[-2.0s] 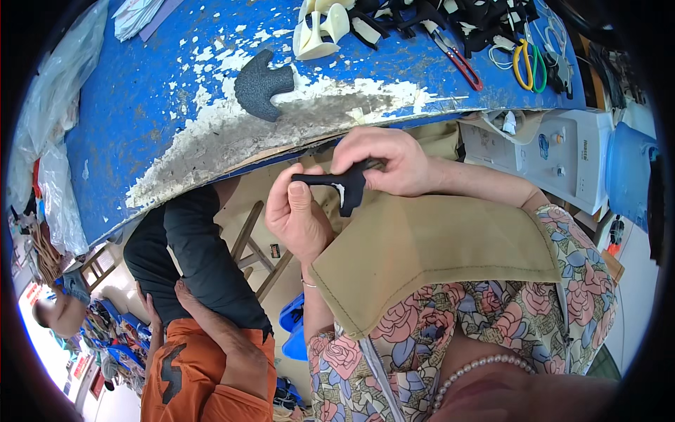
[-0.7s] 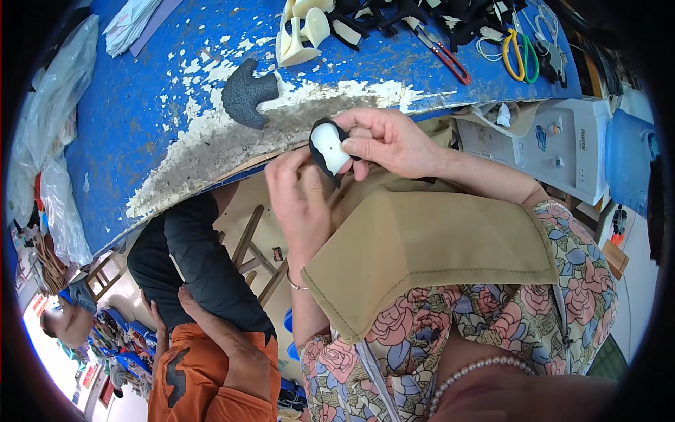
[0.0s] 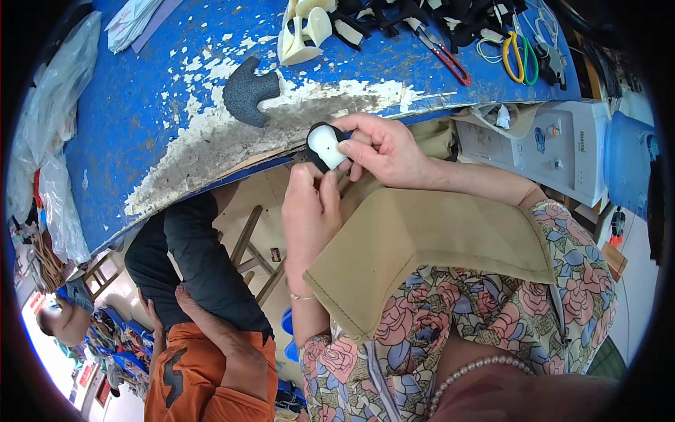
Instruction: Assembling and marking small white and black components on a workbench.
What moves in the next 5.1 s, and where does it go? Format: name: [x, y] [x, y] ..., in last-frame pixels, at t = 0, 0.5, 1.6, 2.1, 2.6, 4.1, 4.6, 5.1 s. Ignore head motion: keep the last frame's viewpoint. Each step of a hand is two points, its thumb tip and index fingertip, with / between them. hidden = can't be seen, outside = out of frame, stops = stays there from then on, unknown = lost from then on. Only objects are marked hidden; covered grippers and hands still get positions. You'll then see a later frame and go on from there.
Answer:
shoe heel covered in black fabric: [327, 147] [330, 184] [342, 200] [335, 197] [345, 142] hidden hidden hidden
dark fabric heel cover: [247, 92] [247, 92] [247, 92] [247, 92] [247, 92] [233, 97] [237, 94] [236, 100]
stack of dark fabric heel covers: [247, 93] [247, 93] [247, 93] [247, 93] [247, 93] [233, 99] [238, 95] [238, 101]
left hand: [323, 174]/[316, 175] [347, 167]/[330, 155] [372, 171]/[357, 166] [368, 166]/[353, 161] [319, 130]/[335, 141] [233, 118]/[211, 110] [246, 138]/[238, 127] [286, 151]/[275, 134]
right hand: [344, 146]/[331, 128] [343, 154]/[326, 155] [324, 166]/[315, 198] [334, 190]/[314, 192] [337, 125]/[324, 124] [271, 103]/[272, 98] [275, 89]/[278, 84] [277, 96]/[274, 89]

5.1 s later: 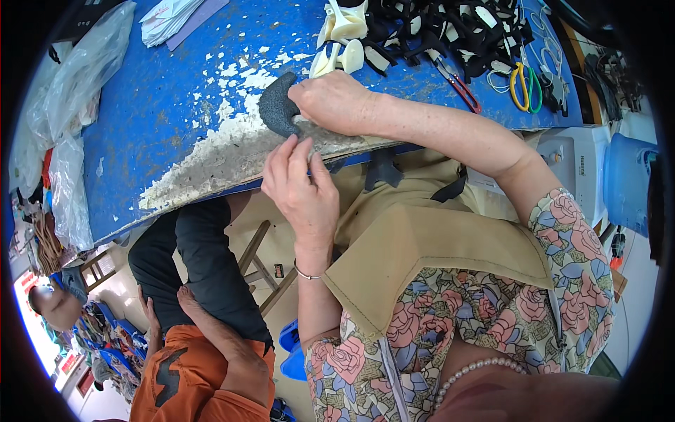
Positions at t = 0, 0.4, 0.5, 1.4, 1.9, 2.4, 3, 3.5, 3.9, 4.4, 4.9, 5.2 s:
dark fabric heel cover: [277, 104] [275, 109] [274, 109] [287, 112] [295, 154] [282, 58] [284, 42] [296, 55] [288, 68] [286, 73] [289, 127] [315, 147]
stack of dark fabric heel covers: [277, 105] [275, 110] [275, 110] [287, 113] [276, 130] stops
white plastic shoe heel: hidden hidden hidden hidden [349, 64] [355, 72] [358, 92] [371, 101] [364, 109] [366, 115] [390, 116] [381, 142]
white plastic shoe heel: hidden hidden hidden hidden [328, 58] [332, 60] [346, 68] [356, 77] [354, 88] [352, 94] [350, 101] [366, 118]
white plastic shoe heel: hidden hidden hidden hidden [320, 66] [323, 68] [337, 79] [347, 89] [342, 102] [342, 109] [349, 126] [352, 142]
left hand: [315, 158]/[308, 141] [324, 157]/[309, 133] [325, 157]/[308, 133] [308, 146]/[289, 128] [300, 157]/[303, 132] [298, 55]/[304, 41] [289, 43]/[323, 58] [300, 63]/[349, 72] [285, 70]/[339, 85] [280, 79]/[333, 88] [288, 119]/[317, 102] [312, 142]/[318, 125]
right hand: [311, 108]/[309, 101] [304, 113]/[307, 107] [302, 110]/[306, 106] [348, 16]/[342, 27] [365, 100]/[360, 82] [353, 72]/[352, 60] [365, 105]/[358, 89] [374, 113]/[368, 102] [376, 120]/[363, 112] [375, 123]/[363, 112] [414, 119]/[387, 83] [372, 142]/[348, 147]

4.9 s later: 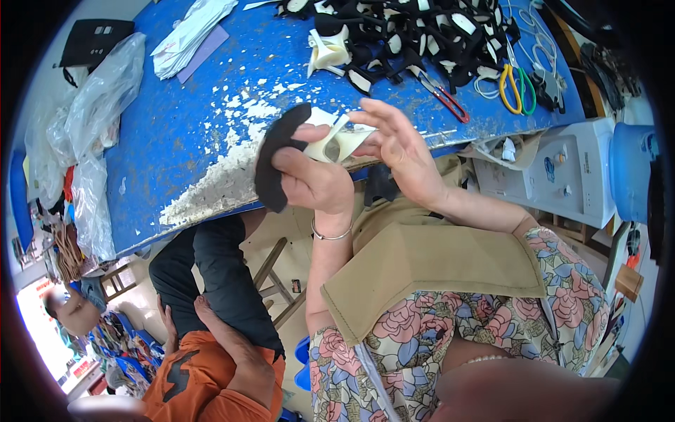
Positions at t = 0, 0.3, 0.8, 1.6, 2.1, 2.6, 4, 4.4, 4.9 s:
dark fabric heel cover: [274, 153] [297, 168] [230, 156] [262, 144] [255, 145] [263, 159] [266, 162] [284, 143] [310, 170]
white plastic shoe heel: [354, 137] [349, 161] [388, 111] [395, 89] stops
white plastic shoe heel: [325, 127] [343, 140] [308, 162] [332, 153] [333, 150] [340, 158] [377, 109] stops
white plastic shoe heel: [325, 149] [332, 162] [297, 177] [318, 168] [319, 164] [328, 163] [331, 170] [362, 162] [377, 150]
left hand: [274, 146]/[300, 129] [296, 163]/[304, 149] [236, 165]/[270, 156] [262, 152]/[296, 143] [251, 156]/[278, 123] [264, 156]/[303, 142] [272, 162]/[307, 145] [288, 144]/[288, 121] [286, 175]/[286, 143]
right hand: [386, 137]/[366, 104] [354, 160]/[335, 165] [380, 134]/[373, 96] [348, 185]/[335, 131] [349, 183]/[342, 128] [354, 191]/[345, 148] [355, 167]/[340, 165] [366, 167]/[360, 167] [383, 156]/[363, 136]

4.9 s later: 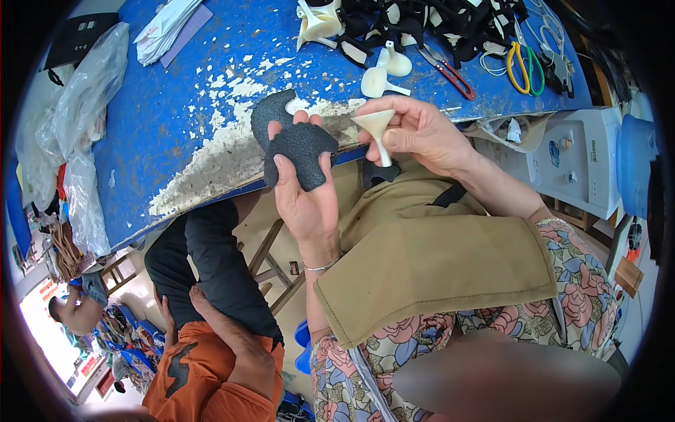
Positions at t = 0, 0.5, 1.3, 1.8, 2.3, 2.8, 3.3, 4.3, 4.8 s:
dark fabric heel cover: [301, 151] [317, 152] [317, 155] [317, 154] [318, 155] [332, 167] [355, 181] [363, 184] [336, 186]
white plastic shoe heel: [376, 128] [357, 127] [342, 147] [338, 156] [338, 153] [355, 168] [372, 186] [372, 176] [334, 193]
left hand: [274, 157]/[274, 122] [291, 156]/[302, 122] [298, 157]/[316, 119] [296, 162]/[314, 123] [308, 170]/[326, 136] [345, 182]/[355, 193] [359, 199]/[351, 188] [346, 199]/[349, 176] [344, 196]/[322, 172]
right hand: [382, 134]/[360, 112] [365, 142]/[360, 110] [346, 156]/[349, 138] [346, 162]/[347, 150] [345, 161]/[346, 149] [372, 165]/[361, 138] [364, 187]/[354, 173] [366, 168]/[354, 157] [359, 185]/[347, 173]

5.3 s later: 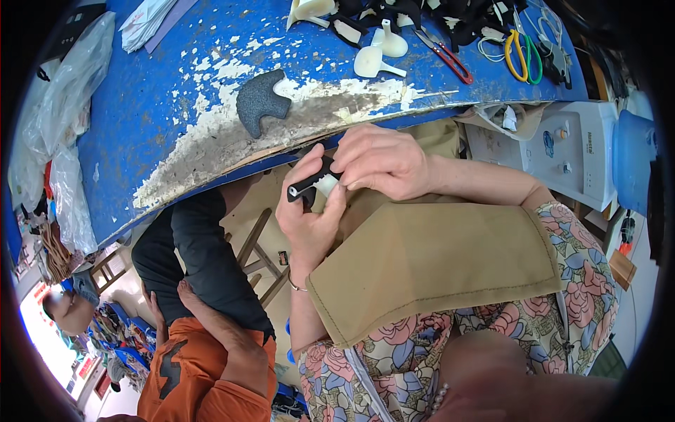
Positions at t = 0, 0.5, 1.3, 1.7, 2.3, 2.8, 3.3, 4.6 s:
dark fabric heel cover: [316, 179] [333, 193] [337, 170] [341, 148] [335, 172] [325, 192] [328, 165] [353, 203]
white plastic shoe heel: [324, 184] [342, 196] [334, 160] [332, 149] [329, 172] [325, 188] [321, 161] [356, 198]
left hand: [338, 184]/[319, 161] [360, 200]/[347, 172] [318, 171]/[316, 149] [337, 165]/[323, 152] [345, 170]/[322, 146] [329, 181]/[319, 158] [318, 167]/[309, 151] [337, 190]/[355, 175]
right hand: [351, 176]/[347, 172] [349, 193]/[307, 171] [343, 157]/[324, 154] [346, 171]/[324, 133] [346, 168]/[336, 157] [340, 177]/[337, 174] [338, 173]/[335, 159] [315, 170]/[318, 179]

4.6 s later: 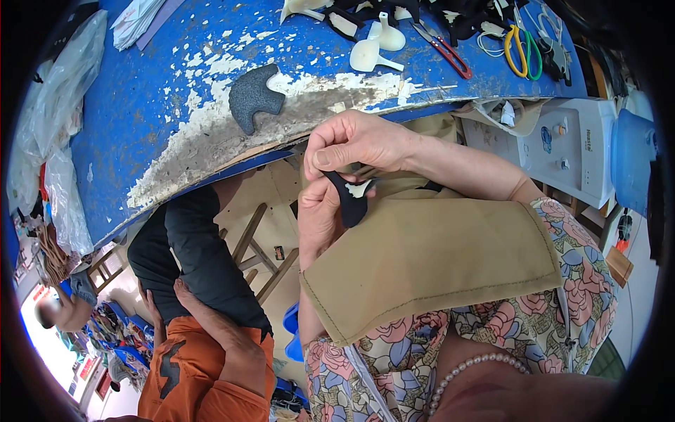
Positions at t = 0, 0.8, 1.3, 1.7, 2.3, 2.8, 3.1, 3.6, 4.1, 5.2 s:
dark fabric heel cover: [350, 198] [332, 194] [347, 186] [354, 193] [336, 176] [316, 184] [320, 177] [322, 155] [327, 157] [352, 203]
white plastic shoe heel: [353, 193] [330, 199] [351, 187] [355, 196] [336, 176] [318, 184] [324, 176] [328, 153] [331, 154] [350, 194]
left hand: [334, 185]/[352, 170] [307, 195]/[316, 164] [309, 182]/[328, 152] [321, 187]/[322, 170] [285, 176]/[285, 159] [311, 166]/[316, 158] [290, 162]/[321, 157] [307, 169]/[320, 170] [315, 178]/[302, 154] [371, 177]/[365, 175]
right hand: [312, 166]/[314, 174] [337, 155]/[317, 148] [360, 204]/[334, 178] [356, 199]/[342, 184] [349, 171]/[340, 150] [341, 152]/[325, 158] [339, 171]/[319, 155] [342, 157]/[322, 135] [348, 157]/[328, 137] [327, 185]/[315, 209]

